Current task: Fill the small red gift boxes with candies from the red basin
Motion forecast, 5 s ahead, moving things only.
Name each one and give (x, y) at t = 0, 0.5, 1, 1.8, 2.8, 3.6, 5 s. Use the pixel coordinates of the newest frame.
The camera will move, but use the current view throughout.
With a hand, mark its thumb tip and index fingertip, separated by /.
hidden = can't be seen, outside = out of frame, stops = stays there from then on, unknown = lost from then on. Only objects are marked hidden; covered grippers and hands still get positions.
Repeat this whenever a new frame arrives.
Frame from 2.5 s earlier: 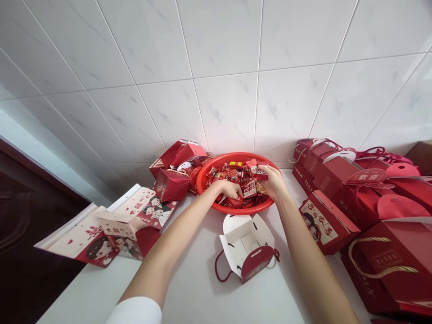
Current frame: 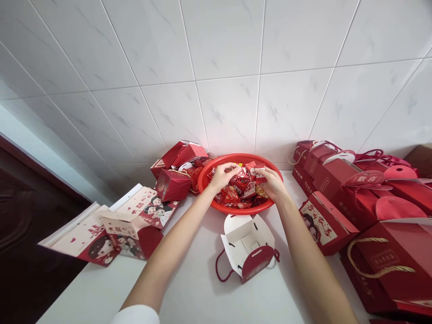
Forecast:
small red gift box with cord handles: (248, 249) (248, 249) (248, 249) (248, 249) (251, 259) (244, 261) (249, 262)
handful of red wrapped candies: (257, 174) (256, 174) (261, 172) (272, 163) (243, 256) hidden hidden
small red wrapped candy: hidden hidden (234, 171) (245, 224) hidden hidden hidden
left hand: (242, 169)/(240, 170) (243, 172)/(241, 168) (240, 169)/(240, 170) (246, 212)/(247, 209) (223, 269)/(230, 251) (229, 251)/(225, 255) (241, 269)/(241, 255)
right hand: (253, 169)/(255, 170) (252, 170)/(255, 170) (256, 166)/(259, 167) (267, 159)/(268, 162) (247, 238)/(239, 233) (247, 272)/(252, 268) (257, 251)/(270, 261)

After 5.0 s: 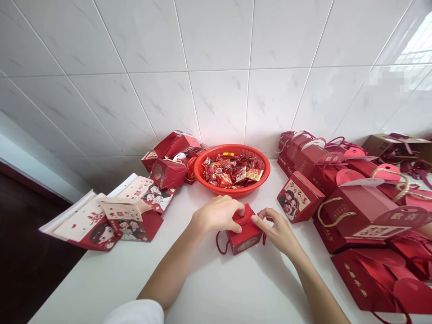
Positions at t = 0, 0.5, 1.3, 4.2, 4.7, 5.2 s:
small red gift box with cord handles: (244, 230) (242, 230) (260, 229) hidden hidden hidden
cream and red cartoon couple gift box: (84, 225) (84, 225) (84, 225) (84, 225) (119, 205) (157, 183)
left hand: (239, 231)/(238, 221) (236, 232)/(236, 212) (248, 199)/(254, 182) unknown
right hand: (251, 216)/(261, 224) (265, 216)/(268, 214) (270, 203)/(271, 207) (276, 165)/(270, 157) (239, 177)/(231, 176) (244, 183)/(234, 177)

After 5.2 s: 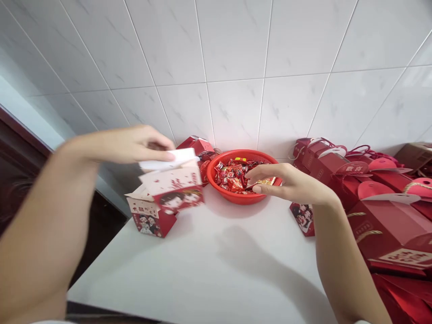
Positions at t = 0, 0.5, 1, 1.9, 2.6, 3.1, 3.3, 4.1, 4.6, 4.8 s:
cream and red cartoon couple gift box: (174, 183) (242, 216) (240, 212) stops
bunch of candies with white printed packet: hidden hidden hidden (246, 169) (264, 158) stops
left hand: (180, 156)/(164, 161) (248, 205)/(235, 205) (246, 176)/(242, 183) (246, 168)/(244, 163) (244, 181)/(251, 176) (248, 180)/(248, 179) (246, 181)/(245, 181) (244, 188)/(247, 182) (252, 180)/(252, 178) (258, 172)/(251, 173)
right hand: (253, 188)/(244, 181) (252, 192)/(259, 198) (254, 180)/(253, 177) (248, 169)/(249, 161) (262, 159)/(262, 155) (262, 161)/(262, 155) (262, 161)/(263, 156) stops

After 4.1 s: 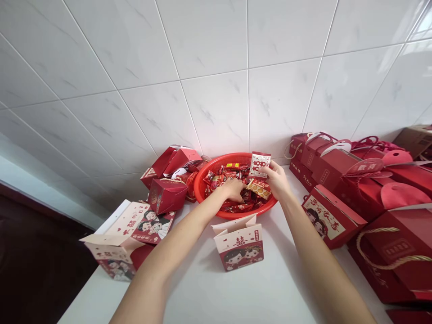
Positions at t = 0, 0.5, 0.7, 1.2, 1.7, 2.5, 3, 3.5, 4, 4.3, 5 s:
left hand: (241, 202)/(243, 193) (249, 191)/(248, 187) (255, 182)/(247, 183) (245, 184)/(241, 181) (236, 180)/(239, 181) (242, 173)/(240, 172) (237, 168)/(240, 169) (232, 190)/(234, 190) (235, 169)/(234, 172) (236, 167)/(235, 168) (233, 178)/(238, 178)

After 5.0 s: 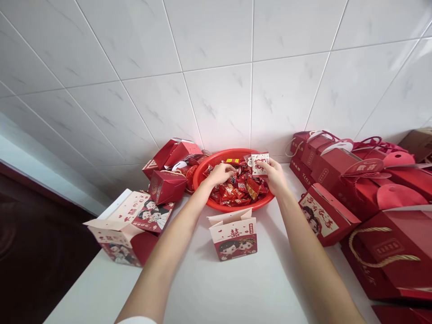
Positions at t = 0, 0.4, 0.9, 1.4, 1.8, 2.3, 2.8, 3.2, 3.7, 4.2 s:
left hand: (232, 173)/(237, 174) (230, 190)/(240, 186) (234, 171)/(238, 167) (234, 171)/(239, 169) (216, 183)/(225, 182) (220, 194)/(223, 186) (226, 196)/(221, 190) (229, 171)/(223, 171) (221, 173)/(221, 164) (228, 191)/(233, 180)

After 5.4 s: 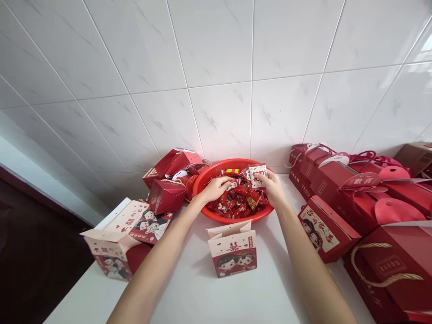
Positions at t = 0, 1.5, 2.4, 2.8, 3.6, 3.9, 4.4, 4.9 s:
bunch of candies with white printed packet: (257, 176) (270, 171) (267, 183) (243, 196) (234, 210) (233, 211) (227, 215) (228, 233)
red wrapped candy: (230, 184) (225, 226) hidden hidden hidden hidden hidden hidden
left hand: (231, 182)/(235, 182) (222, 207)/(227, 201) (223, 217)/(229, 223) (221, 233)/(224, 214) (223, 221)/(221, 228) (219, 244)/(227, 222) (220, 245)/(225, 219) (220, 245)/(229, 220)
right hand: (253, 174)/(253, 173) (263, 168)/(263, 167) (259, 182)/(255, 175) (238, 197)/(238, 198) (235, 213)/(249, 213) (235, 213)/(249, 215) (227, 220)/(237, 223) (232, 226)/(224, 225)

